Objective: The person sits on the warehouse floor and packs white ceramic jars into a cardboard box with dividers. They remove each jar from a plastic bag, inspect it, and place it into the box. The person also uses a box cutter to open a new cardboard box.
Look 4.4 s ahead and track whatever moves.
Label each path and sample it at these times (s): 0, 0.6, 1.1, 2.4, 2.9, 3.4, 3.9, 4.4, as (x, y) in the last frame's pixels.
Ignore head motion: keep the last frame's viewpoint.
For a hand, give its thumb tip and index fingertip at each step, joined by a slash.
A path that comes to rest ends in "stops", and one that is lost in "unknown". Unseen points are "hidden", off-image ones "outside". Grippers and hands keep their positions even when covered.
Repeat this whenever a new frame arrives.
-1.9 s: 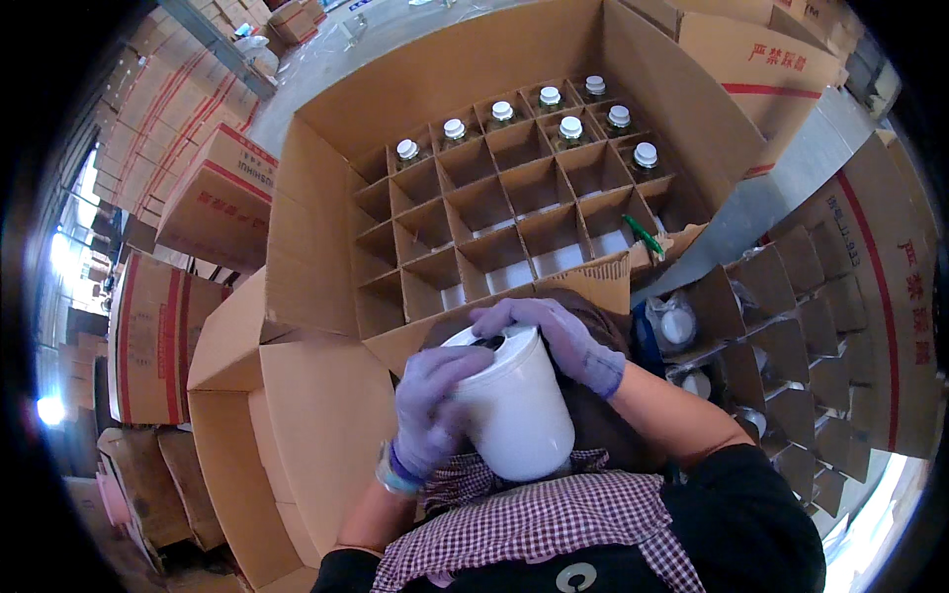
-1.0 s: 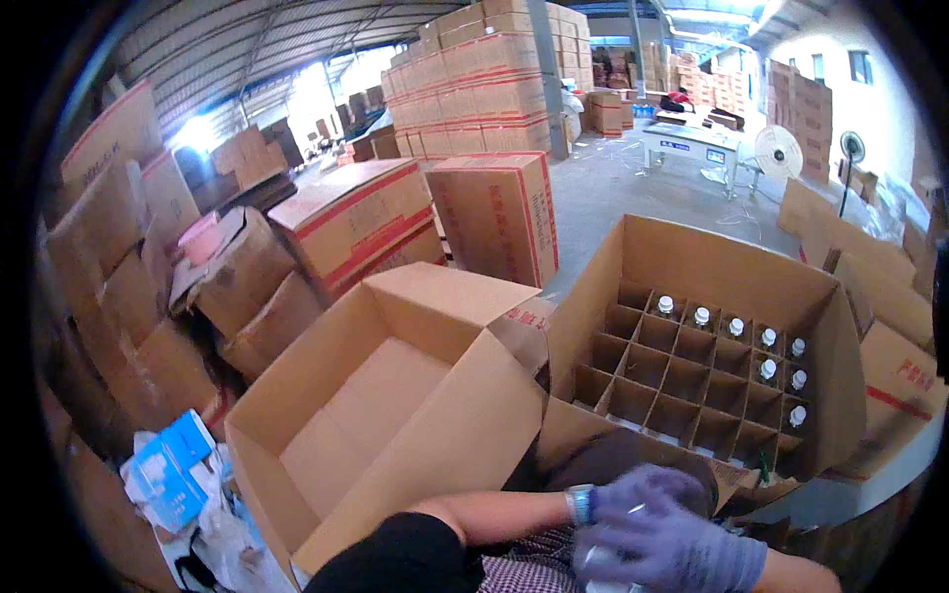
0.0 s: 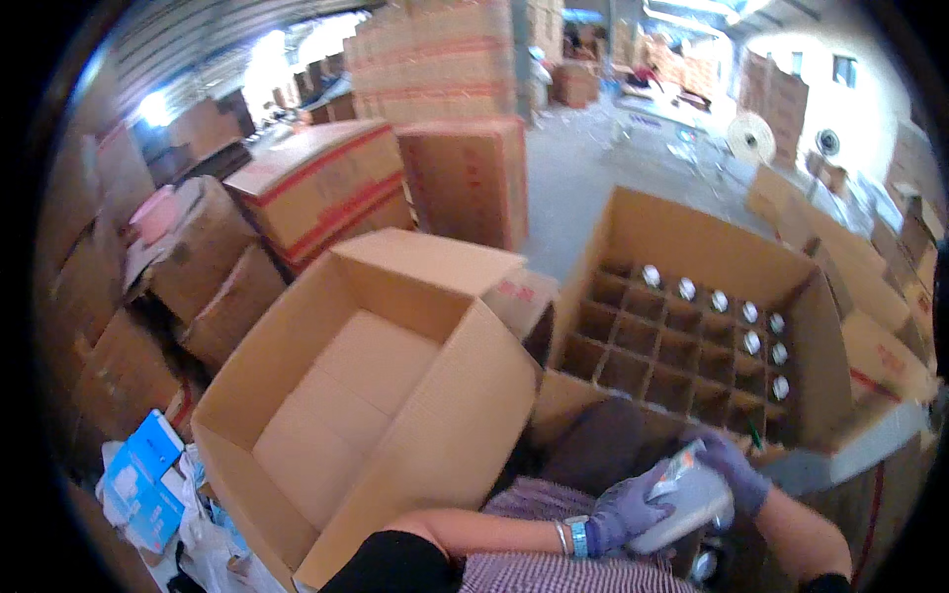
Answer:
white ceramic jar with handle: (682, 501) (671, 487) (675, 463) (698, 477) (644, 462) (642, 470) (631, 493) (654, 490)
empty open cardboard box: (356, 397) (356, 397) (356, 397) (356, 397) (356, 397) (370, 421) (374, 408) (381, 427)
small green tool: (755, 434) (755, 434) hidden (798, 418) hidden hidden hidden hidden
left hand: (662, 503)/(661, 462) (639, 503)/(660, 458) (645, 487)/(633, 443) (665, 525)/(660, 463) (499, 441)/(474, 384) (464, 464)/(449, 441) (396, 421)/(381, 383) (397, 432)/(391, 397)
right hand: (691, 464)/(679, 446) (679, 513)/(676, 445) (714, 411)/(722, 402) (781, 421)/(783, 411) (771, 439)/(781, 426) (723, 387)/(720, 371) (709, 446)/(713, 413) (733, 460)/(740, 427)

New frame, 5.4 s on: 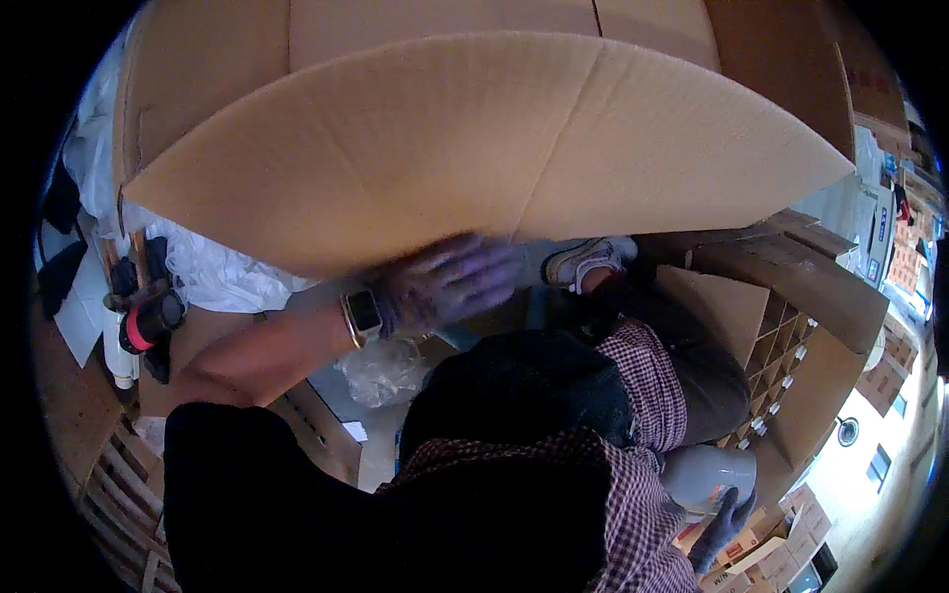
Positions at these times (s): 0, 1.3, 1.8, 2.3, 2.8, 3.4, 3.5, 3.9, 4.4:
white ceramic jar with handle: (707, 479) (697, 475) (699, 457) stops
clear plastic bag: (383, 371) (630, 406) (886, 454) (811, 486) (803, 464) (777, 415) (775, 418) (771, 424) (764, 459)
left hand: (462, 296)/(500, 280) (623, 420)/(589, 357) unknown
right hand: (736, 489)/(746, 481) (705, 493)/(734, 482) (757, 494)/(784, 503) (796, 481)/(801, 455) (797, 467)/(807, 440) (740, 414)/(745, 419) (736, 415)/(741, 419) (743, 421)/(747, 416) (705, 460)/(708, 462)

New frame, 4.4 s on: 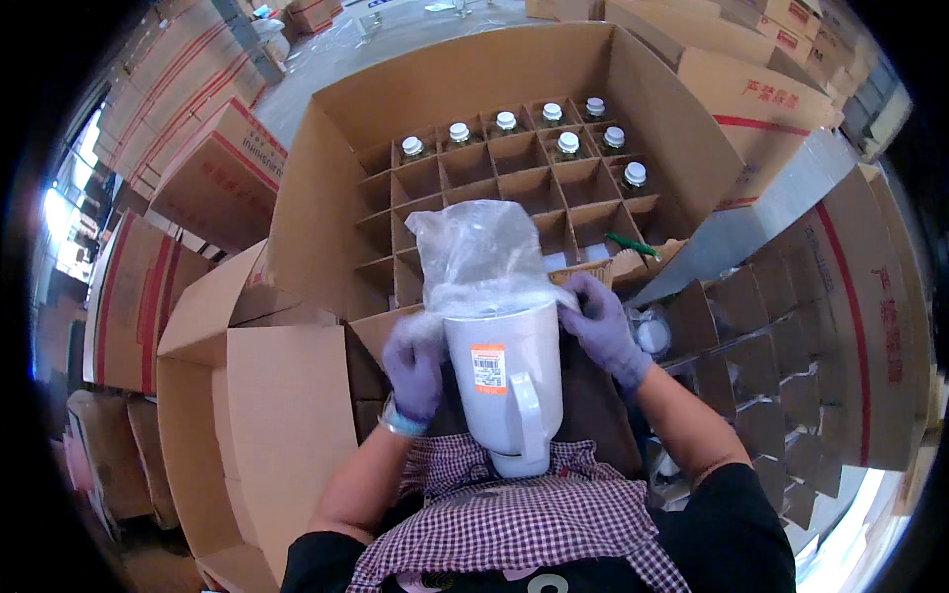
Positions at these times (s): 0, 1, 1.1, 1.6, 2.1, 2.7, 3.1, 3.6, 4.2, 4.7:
white ceramic jar with handle: (507, 382) (513, 366) (513, 367) (509, 386) (482, 290) (378, 280) (272, 259) (267, 245) (277, 241) (255, 241)
clear plastic bag: (482, 264) (514, 312) (514, 312) (500, 371) (452, 277) (338, 281) (255, 285) (252, 306) (276, 300) (266, 265)
left hand: (428, 337)/(430, 325) (487, 392)/(465, 364) (486, 391)/(466, 366) (467, 439)/(454, 407) (399, 288)/(416, 264) (304, 311)/(314, 268) (203, 297)/(221, 254) (202, 298)/(217, 255) (208, 302)/(225, 258) (188, 260)/(209, 215)
right hand: (553, 319)/(563, 304) (544, 420)/(560, 386) (545, 417)/(559, 386) (562, 464)/(560, 450) (586, 442)/(611, 406) (409, 420)/(405, 381) (415, 487)/(378, 453) (346, 398)/(345, 389) (339, 387)/(337, 383) (392, 503)/(388, 485)

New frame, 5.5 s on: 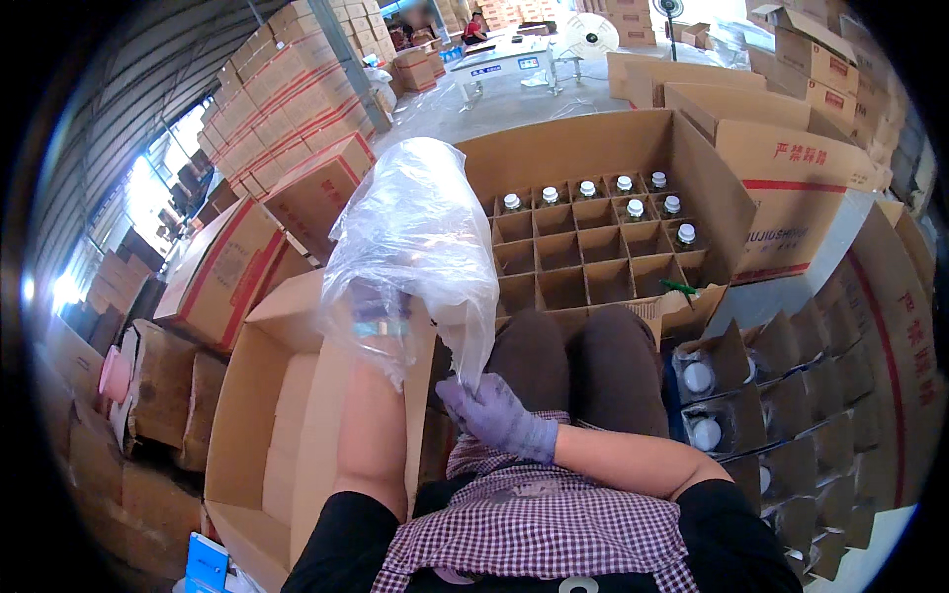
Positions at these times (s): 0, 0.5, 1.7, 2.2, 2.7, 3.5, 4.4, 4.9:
white ceramic jar with handle: (426, 222) (386, 201) (455, 218) (364, 189) (541, 244) outside hidden hidden
clear plastic bag: (415, 252) (390, 217) (444, 225) (369, 204) (522, 225) outside hidden hidden
empty open cardboard box: (297, 437) (297, 437) (297, 437) (297, 437) (297, 437) (297, 437) (297, 437) (308, 384)
left hand: (356, 240)/(379, 215) (348, 201)/(374, 178) (386, 221)/(405, 208) (336, 193)/(353, 178) (471, 236)/(512, 221) (680, 372)/(699, 355) (405, 370)/(371, 338) (340, 437)/(320, 427)
right hand: (446, 408)/(436, 390) (436, 394)/(438, 353) (437, 394)/(434, 391) (458, 417)/(454, 385) (502, 299)/(515, 244) outside (748, 490)/(750, 491) (700, 426)/(706, 424)

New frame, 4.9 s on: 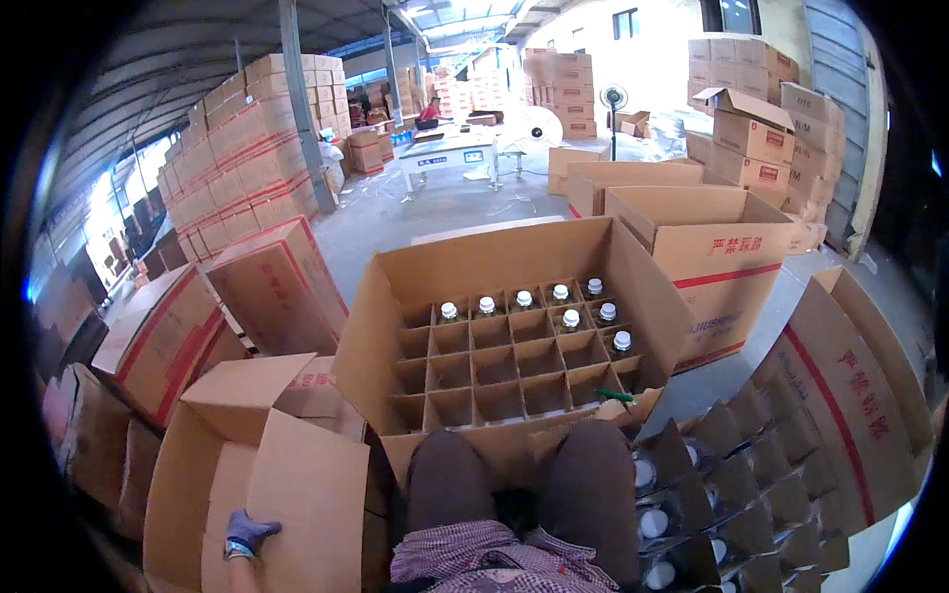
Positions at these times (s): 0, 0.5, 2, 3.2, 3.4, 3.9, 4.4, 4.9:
empty open cardboard box: (249, 482) (252, 474) (241, 518) stops
left hand: (279, 530)/(258, 517) (279, 532)/(252, 521) outside outside outside (453, 592)/(471, 578) (450, 580)/(457, 572) (266, 457)/(237, 436)
right hand: (629, 523)/(635, 519) (626, 536)/(634, 534) outside outside outside outside outside outside/(542, 579)

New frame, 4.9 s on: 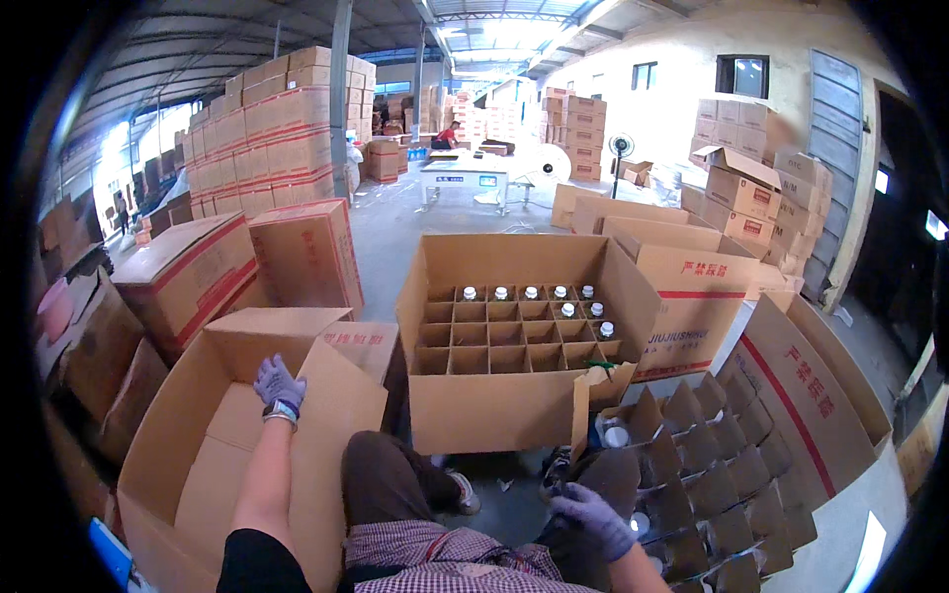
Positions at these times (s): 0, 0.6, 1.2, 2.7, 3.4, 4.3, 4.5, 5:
empty open cardboard box: (245, 452) (248, 444) (247, 439) (242, 431) (227, 338) (174, 254) (296, 365) (315, 371)
yellow and black box cutter: (560, 489) (491, 504) (481, 509) (482, 505) (473, 504) (473, 478) (487, 406) (406, 408)
left hand: (304, 380)/(279, 358) (312, 400)/(286, 393) (310, 399)/(285, 392) (311, 401)/(286, 394) (209, 297)/(183, 308) (62, 331)/(80, 344) (114, 421)/(133, 430) (141, 453)/(161, 449)
right hand: (553, 501)/(547, 492) (487, 514)/(485, 506) (483, 519)/(475, 502) (486, 506)/(486, 500) (481, 511)/(480, 505) (479, 490)/(480, 488) (476, 412)/(475, 384) (407, 415)/(394, 417)

